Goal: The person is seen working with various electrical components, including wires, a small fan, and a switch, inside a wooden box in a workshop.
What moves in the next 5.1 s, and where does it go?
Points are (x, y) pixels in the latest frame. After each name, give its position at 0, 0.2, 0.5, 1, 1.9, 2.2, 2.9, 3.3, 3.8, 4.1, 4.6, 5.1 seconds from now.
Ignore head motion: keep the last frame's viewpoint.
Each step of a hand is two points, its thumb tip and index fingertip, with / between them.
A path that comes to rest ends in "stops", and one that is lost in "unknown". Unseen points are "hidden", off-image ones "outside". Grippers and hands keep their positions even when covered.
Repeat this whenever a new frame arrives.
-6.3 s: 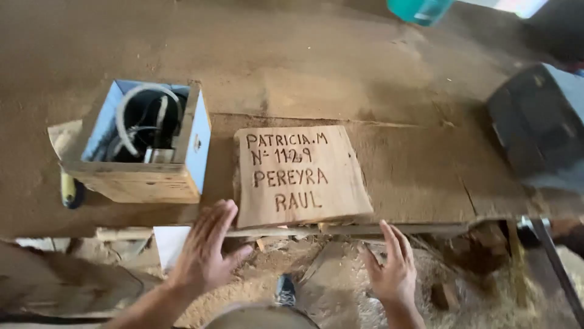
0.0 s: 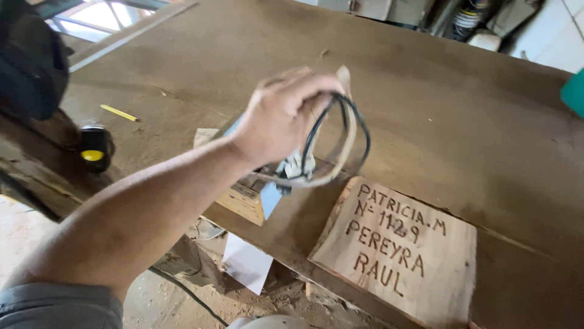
white braided power cord with plug: (345, 151) (349, 197) (334, 205) (313, 195) (276, 222) (289, 237) (328, 285) (320, 295) (286, 287) (291, 307) (260, 304) (271, 262)
black cable with black plug: (363, 133) (369, 189) (353, 199) (305, 233) (267, 232) (267, 232) (267, 232) (267, 232) (267, 232) (267, 232) (252, 245) (248, 243)
left hand: (328, 90)/(339, 97) (352, 149)/(356, 152) (339, 162)/(344, 162) (297, 204)/(300, 210) (228, 278)/(231, 257) (222, 285)/(231, 257) (248, 275)/(247, 255) (263, 294)/(275, 274) (261, 295)/(277, 272) (271, 296)/(284, 269) (270, 286)/(284, 264) (240, 291)/(266, 294)

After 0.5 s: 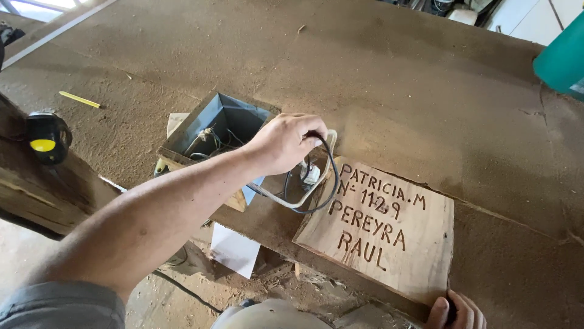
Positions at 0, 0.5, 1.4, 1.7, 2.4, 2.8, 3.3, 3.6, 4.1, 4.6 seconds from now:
white braided power cord with plug: (315, 186) (292, 176) (257, 206) (271, 221) (312, 266) (304, 276) (269, 272) (276, 290) (245, 289) (254, 247)
black cable with black plug: (334, 178) (286, 216) (247, 218) (247, 218) (247, 218) (247, 218) (247, 218) (247, 218) (232, 232) (228, 230)
left hand: (317, 141)/(323, 140) (275, 187)/(279, 193) (209, 266)/(211, 245) (205, 273)/(213, 245) (231, 262)/(230, 241) (248, 280)/(259, 258) (244, 281)/(261, 257) (255, 281)/(268, 253) (255, 271)/(268, 248) (224, 278)/(251, 279)
right hand: (445, 296)/(451, 293) (442, 293)/(449, 292) (273, 261)/(287, 232) (285, 233)/(281, 227) (428, 292)/(424, 281) (370, 296)/(356, 292) (323, 316)/(318, 292) (327, 313)/(313, 311) (310, 295)/(296, 299) (255, 274)/(253, 280)

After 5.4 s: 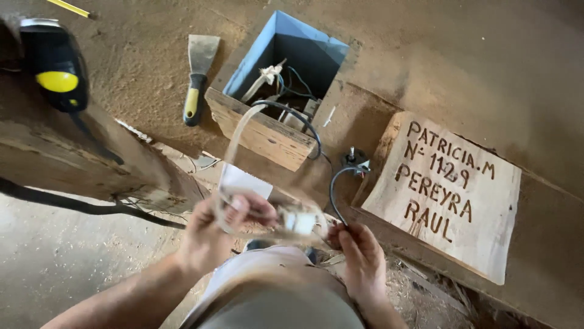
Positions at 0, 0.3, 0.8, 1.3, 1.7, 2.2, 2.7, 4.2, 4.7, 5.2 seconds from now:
white braided power cord with plug: (224, 196) (223, 183) (242, 202) (247, 207) (247, 214) (240, 213) (244, 208) (321, 225) (217, 245) (270, 221)
black cable with black plug: (334, 206) (341, 212) (333, 221) (331, 221) (331, 221) (327, 210) (360, 212) (372, 218) stops
left hand: (242, 202)/(264, 209) (194, 205)/(206, 213) (214, 246)/(222, 219) (224, 252)/(229, 244) (229, 258)/(225, 260) (224, 254)/(225, 248) (238, 250)/(241, 241) (327, 241)/(327, 265) (234, 292)/(245, 287) (254, 273)/(255, 274)
right hand: (343, 235)/(334, 232) (359, 238)/(353, 234) (347, 243)/(350, 232) (363, 234)/(362, 230) (361, 184)/(384, 148) (334, 172)/(341, 145) (413, 157)/(434, 127) outside (564, 201)/(565, 170) (334, 156)/(342, 119)

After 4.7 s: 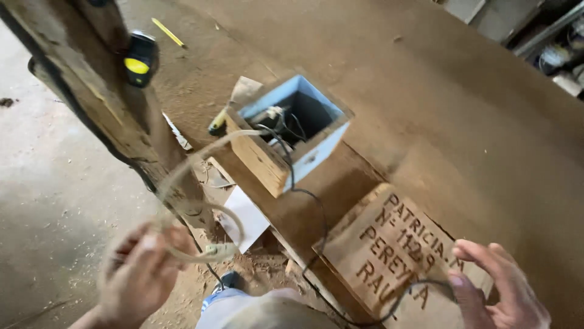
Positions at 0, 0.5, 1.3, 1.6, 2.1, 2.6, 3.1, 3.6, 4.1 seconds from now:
white braided power cord with plug: (166, 196) (228, 220) (247, 208) (250, 208) (292, 181) (296, 197) (332, 162) (290, 136) (344, 140)
black cable with black plug: (310, 274) (310, 274) (310, 274) (310, 274) (310, 274) (310, 274) (310, 274) (255, 228) (246, 211)
left hand: (160, 239)/(170, 237) (193, 256)/(195, 261) (207, 230)/(199, 235) (236, 219)/(223, 224) (269, 216)/(274, 218) (292, 226)/(307, 220) (276, 212)/(296, 184) (234, 205)/(259, 216) (243, 231)/(241, 192)
right hand: (458, 271)/(467, 245) (278, 166)/(304, 150) (261, 152)/(276, 135) (257, 189)/(265, 156) (271, 215)/(269, 204) (300, 218)/(307, 211) (324, 184)/(321, 178) (291, 160)/(277, 161) (342, 174)/(331, 160)

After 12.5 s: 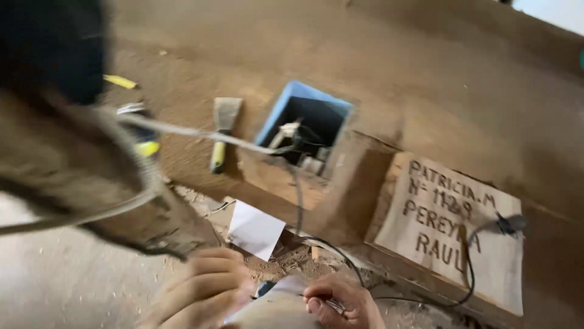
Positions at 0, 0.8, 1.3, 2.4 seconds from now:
left hand: outside/(246, 296) (306, 291)/(312, 292) (281, 285)/(290, 285) (248, 289)/(258, 285)
right hand: (310, 301)/(305, 298) (363, 280)/(349, 251) (342, 248)/(349, 213) (335, 189)/(343, 163)

